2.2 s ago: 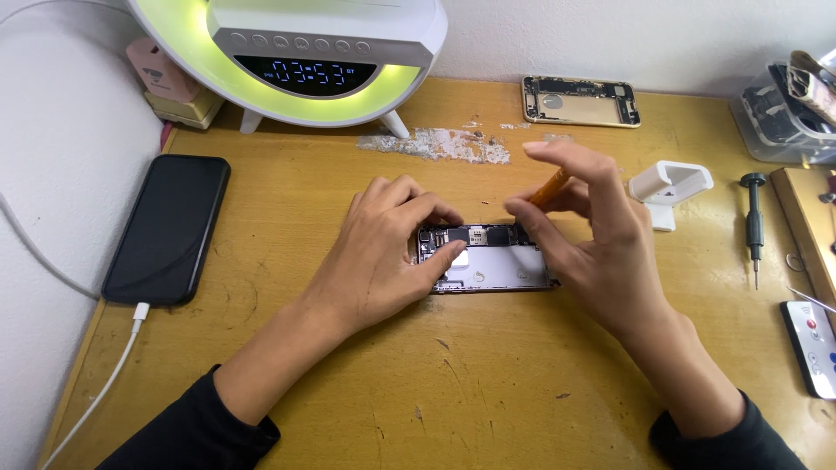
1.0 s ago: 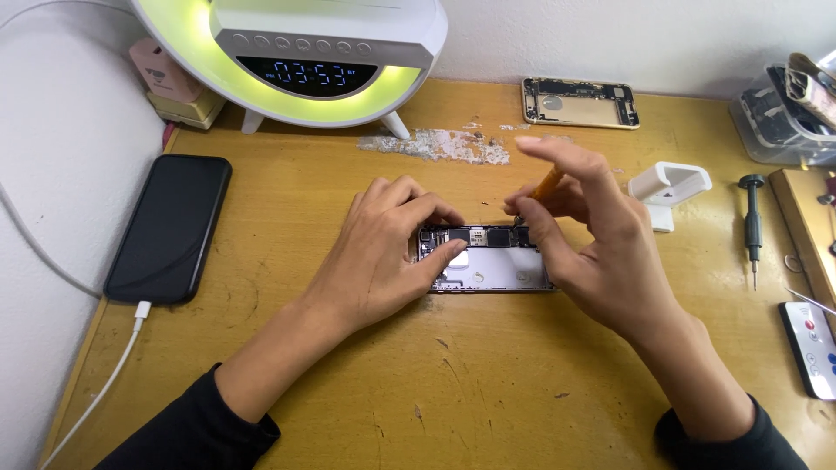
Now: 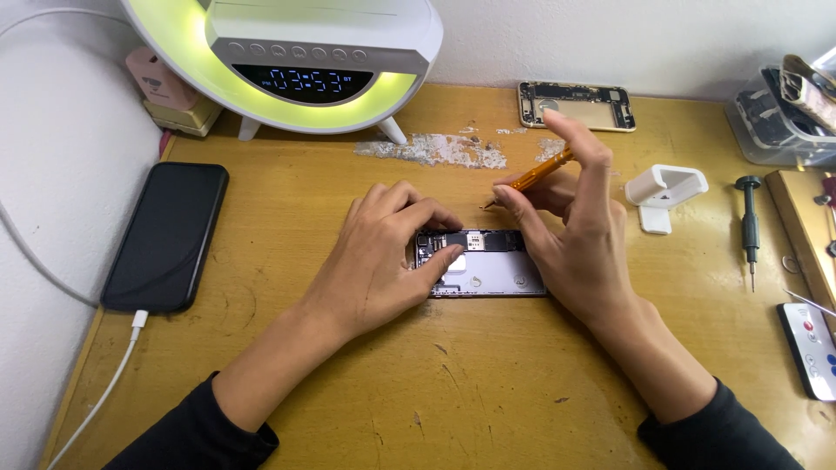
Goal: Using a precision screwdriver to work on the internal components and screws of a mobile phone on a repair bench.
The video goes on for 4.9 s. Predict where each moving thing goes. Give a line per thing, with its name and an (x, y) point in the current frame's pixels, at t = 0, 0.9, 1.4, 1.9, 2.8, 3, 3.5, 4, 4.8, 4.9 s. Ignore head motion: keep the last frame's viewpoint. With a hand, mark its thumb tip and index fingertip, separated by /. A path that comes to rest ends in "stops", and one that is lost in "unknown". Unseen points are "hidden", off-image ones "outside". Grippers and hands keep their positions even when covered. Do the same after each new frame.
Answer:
orange precision screwdriver: (533, 175) (530, 180) (541, 183) (531, 194) (531, 195) (531, 196) (530, 198) (566, 191) (558, 191) (557, 189)
left hand: (459, 252)/(456, 229) (460, 252)/(457, 229) (462, 249)/(458, 228) (462, 250)/(461, 238) (464, 250)/(462, 245) (466, 253)/(461, 246) (464, 252)/(459, 247) (466, 258)/(464, 251) stops
right hand: (500, 193)/(549, 123) (496, 198)/(542, 131) (498, 197)/(560, 134) (488, 208)/(547, 145) (491, 209)/(551, 147) (490, 210)/(548, 149) (487, 212)/(548, 147) (533, 199)/(587, 126) (525, 203)/(573, 131) (539, 203)/(567, 132)

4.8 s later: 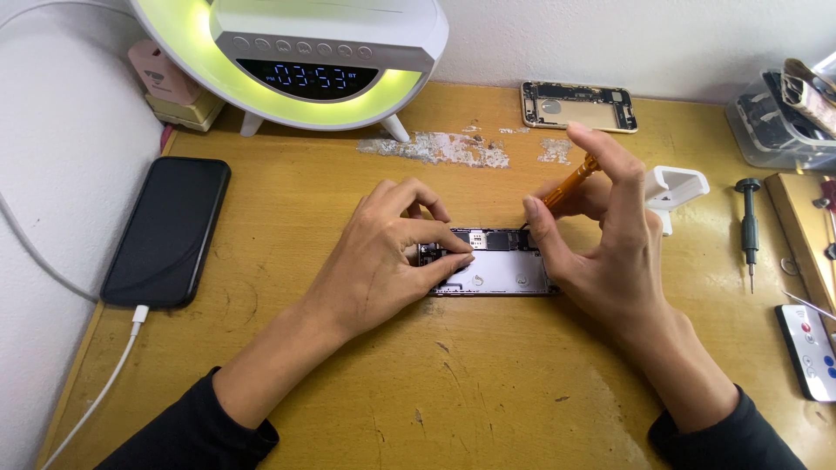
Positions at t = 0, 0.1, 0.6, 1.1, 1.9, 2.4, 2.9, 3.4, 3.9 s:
orange precision screwdriver: (562, 191) (561, 188) (560, 189) (556, 196) (557, 200) (558, 207) (563, 204) (579, 197) (538, 233)
right hand: (528, 202)/(578, 131) (543, 202)/(573, 132) (533, 204)/(561, 141) (521, 212)/(558, 150) (521, 213)/(556, 148) (519, 220)/(559, 165) (541, 219)/(572, 153) (540, 210)/(618, 138) (500, 250)/(565, 195)

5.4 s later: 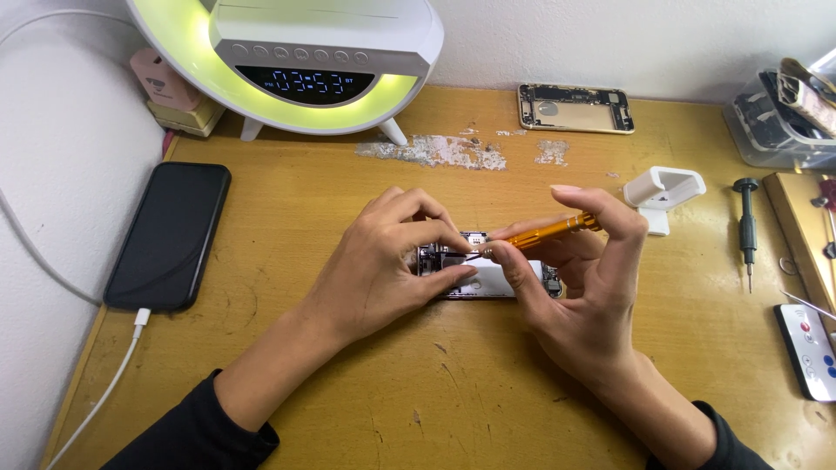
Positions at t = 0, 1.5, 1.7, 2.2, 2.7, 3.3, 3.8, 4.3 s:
orange precision screwdriver: (536, 235) (572, 215) (561, 224) (565, 220) (565, 215) (562, 217) (570, 215) (603, 225)
opened phone with exposed logic board: (489, 265) (487, 264) (486, 263) (487, 263) (488, 263) (486, 261) (485, 261) (479, 249)
left hand: (476, 272)/(466, 253) (460, 252)/(459, 232) (461, 251)/(459, 233) (462, 250)/(461, 231) (462, 250)/(461, 231) (462, 250)/(460, 230) (461, 249)/(459, 230) (456, 237)/(455, 223)
right hand: (499, 250)/(560, 199) (553, 233)/(580, 163) (524, 239)/(556, 184) (532, 232)/(567, 180) (541, 234)/(558, 176) (526, 235)/(561, 179) (536, 230)/(592, 159) (566, 238)/(625, 172)

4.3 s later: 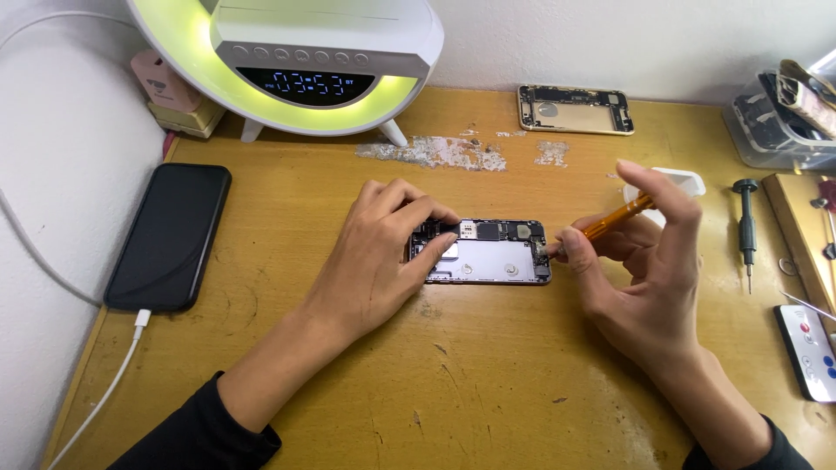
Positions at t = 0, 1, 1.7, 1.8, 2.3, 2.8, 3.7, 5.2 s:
left hand: (455, 239)/(454, 224) (453, 238)/(455, 225) (453, 239)/(455, 226) (453, 239)/(455, 226) (453, 239)/(455, 225) (457, 244)/(455, 215) (567, 277)/(526, 232) (531, 196)/(512, 201)
right hand: (564, 239)/(624, 174) (566, 238)/(596, 178) (576, 235)/(603, 164) (557, 240)/(601, 167) (567, 232)/(598, 173) (571, 236)/(600, 169) (574, 242)/(600, 163) (569, 216)/(625, 154)

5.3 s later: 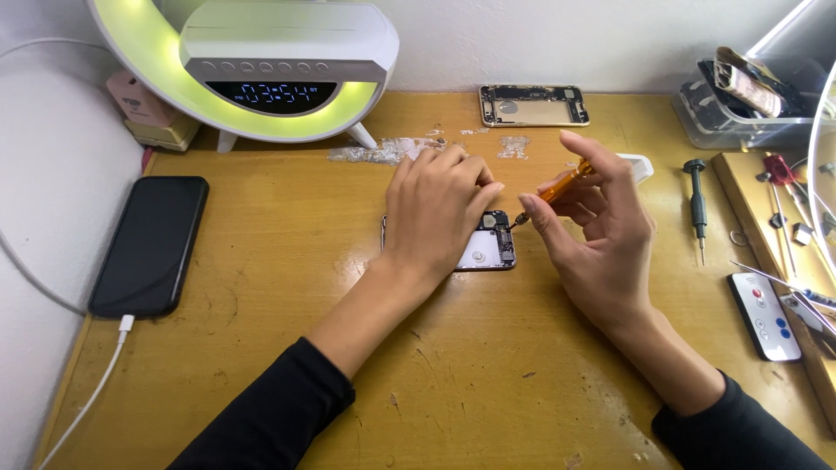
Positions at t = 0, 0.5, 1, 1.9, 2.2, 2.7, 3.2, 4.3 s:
left hand: (501, 186)/(483, 192) (503, 189)/(482, 192) (506, 245)/(478, 213) (518, 265)/(476, 220) (516, 262)/(477, 222) (510, 250)/(484, 224) (494, 228)/(488, 229) (487, 231)/(473, 234)
right hand: (524, 202)/(567, 140) (507, 200)/(542, 142) (531, 202)/(558, 130) (535, 204)/(548, 138) (525, 206)/(555, 134) (521, 209)/(579, 135) (523, 205)/(563, 137) (513, 213)/(536, 163)

